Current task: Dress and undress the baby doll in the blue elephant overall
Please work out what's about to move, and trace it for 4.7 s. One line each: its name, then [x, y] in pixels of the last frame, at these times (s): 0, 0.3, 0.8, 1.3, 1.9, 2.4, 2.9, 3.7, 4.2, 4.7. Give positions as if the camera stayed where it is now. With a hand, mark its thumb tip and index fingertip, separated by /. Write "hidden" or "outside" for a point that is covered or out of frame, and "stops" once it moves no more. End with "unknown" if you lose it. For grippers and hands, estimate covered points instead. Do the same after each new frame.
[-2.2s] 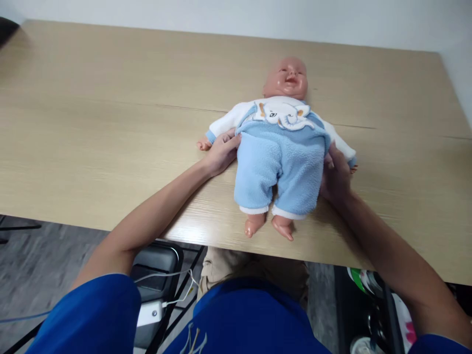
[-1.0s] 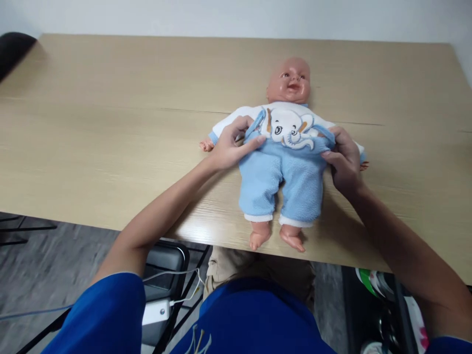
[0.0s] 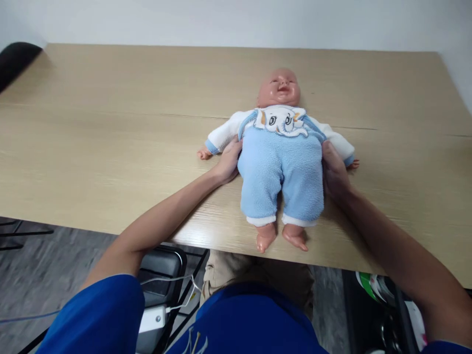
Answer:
blue elephant overall: [282, 162] [283, 161] [283, 163] [280, 164] [280, 165] [279, 165] [279, 166] [276, 167] [276, 170] [274, 171]
left hand: [248, 136]/[249, 138] [251, 136]/[251, 139] [249, 132]/[248, 137] [243, 128]/[241, 138] [245, 127]/[241, 138] [242, 127]/[243, 135] [240, 125]/[239, 130] [238, 127]/[239, 129] [231, 137]/[233, 134] unknown
right hand: [323, 136]/[311, 140] [326, 134]/[318, 139] [323, 135]/[312, 136] [321, 139]/[316, 144] [323, 140]/[321, 153] [319, 121]/[316, 138] unknown

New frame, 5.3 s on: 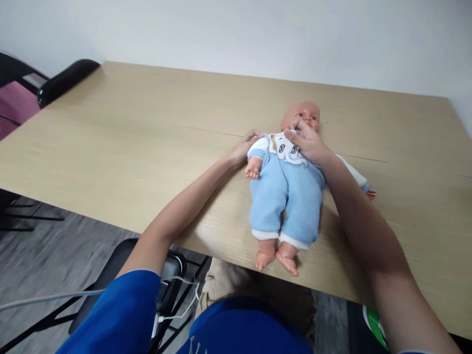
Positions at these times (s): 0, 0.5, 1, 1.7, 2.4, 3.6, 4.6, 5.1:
right hand: [281, 128]/[285, 133] [289, 125]/[298, 130] [291, 123]/[300, 129] [289, 123]/[298, 131] [330, 179]/[340, 164] [324, 175]/[326, 164] unknown

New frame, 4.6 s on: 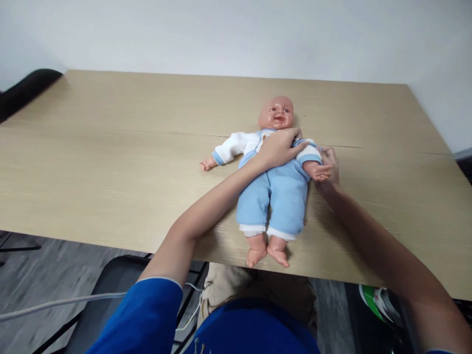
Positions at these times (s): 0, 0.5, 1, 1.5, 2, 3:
left hand: [309, 141]/[298, 146] [301, 135]/[295, 138] [293, 138]/[298, 132] [296, 141]/[304, 136] [288, 140]/[304, 134] [310, 164]/[300, 163]

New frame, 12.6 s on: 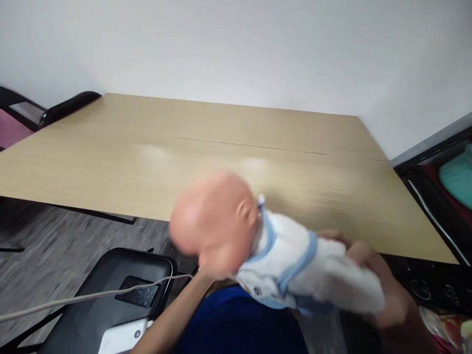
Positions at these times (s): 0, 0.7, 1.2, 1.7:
baby doll in white shirt: [284, 258] [227, 306] [240, 294] [244, 291]
blue elephant overall: [296, 293] [253, 276] [271, 278] [273, 282]
right hand: [344, 307]/[340, 262] outside/[229, 318] [235, 326]/[240, 325] [255, 324]/[271, 338]

